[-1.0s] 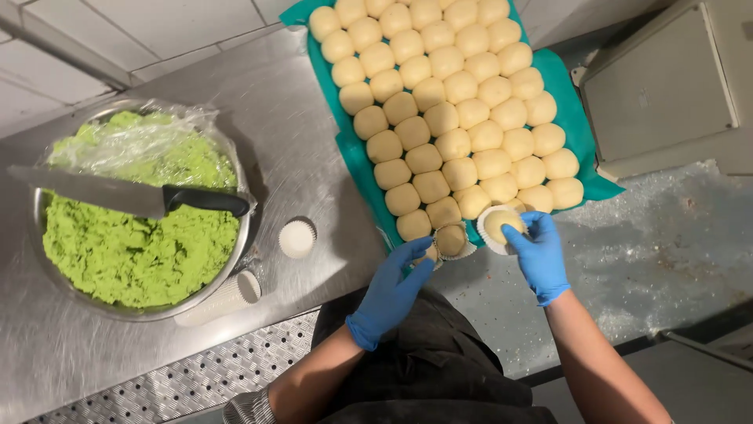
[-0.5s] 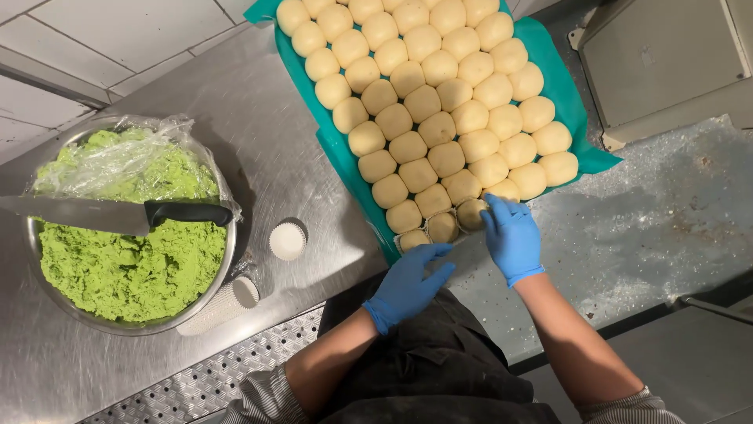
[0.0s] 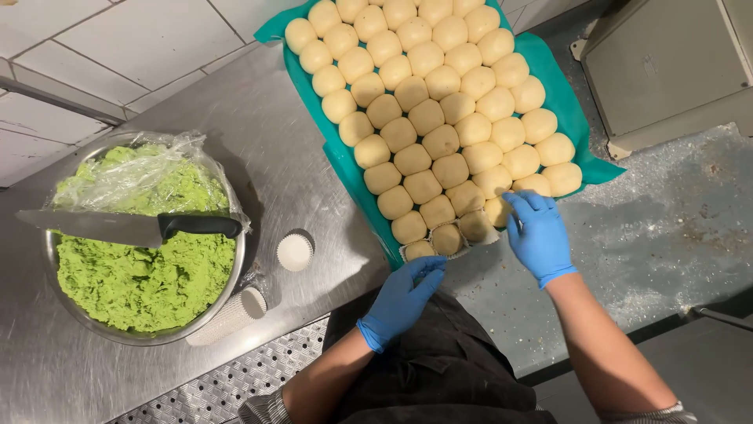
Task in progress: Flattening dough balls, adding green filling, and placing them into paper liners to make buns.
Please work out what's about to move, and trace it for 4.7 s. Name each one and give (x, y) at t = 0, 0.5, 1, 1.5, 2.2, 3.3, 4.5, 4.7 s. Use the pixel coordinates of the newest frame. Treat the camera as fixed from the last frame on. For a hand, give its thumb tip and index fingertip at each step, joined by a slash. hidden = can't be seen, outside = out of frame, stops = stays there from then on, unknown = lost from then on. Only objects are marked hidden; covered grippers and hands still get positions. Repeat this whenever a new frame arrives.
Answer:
pale dough ball: (498, 211) (493, 205) (546, 197) (454, 255) (407, 292) (394, 323) stops
left hand: (440, 275)/(443, 262) (430, 274)/(437, 262) (402, 268)/(414, 259) (457, 258)/(456, 227) (432, 283)/(424, 246) (418, 291)/(417, 259) (418, 297)/(412, 278) (422, 310)/(404, 272)
right hand: (511, 217)/(504, 193) (495, 221)/(502, 195) (568, 196)/(568, 191) (512, 255)/(489, 219) (459, 270)/(456, 246) (445, 284)/(436, 257) (423, 310)/(423, 265) (445, 285)/(443, 272)

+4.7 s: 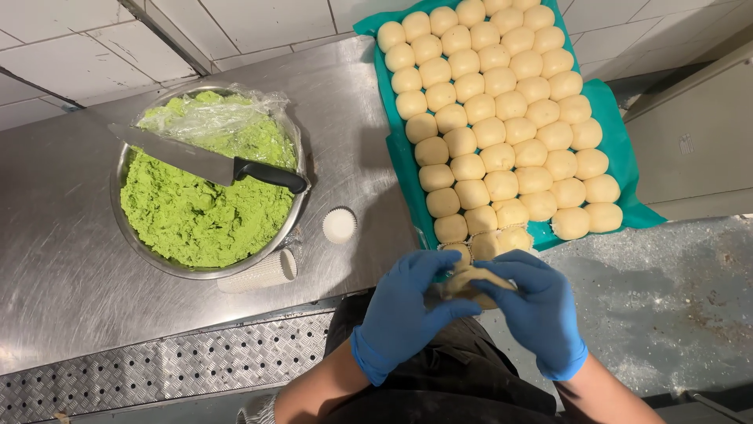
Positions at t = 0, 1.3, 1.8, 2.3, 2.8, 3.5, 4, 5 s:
pale dough ball: (475, 284) (427, 302) (302, 317) (143, 324) (148, 311) (115, 278) (114, 289) (109, 300)
portion of green filling: hidden hidden hidden hidden hidden (117, 275) (108, 286) (105, 297)
left hand: (466, 298)/(454, 260) (409, 305)/(392, 251) (284, 309)/(312, 288) (107, 325)/(147, 297) (112, 311)/(153, 290) (91, 277)/(122, 250) (109, 308)/(121, 271) (93, 316)/(111, 283)
right hand: (481, 286)/(481, 273) (432, 293)/(426, 280) (330, 270)/(320, 243) (200, 221)/(193, 203) (187, 232)/(176, 205) (133, 291)/(110, 272) (166, 242)/(151, 221) (151, 226)/(147, 207)

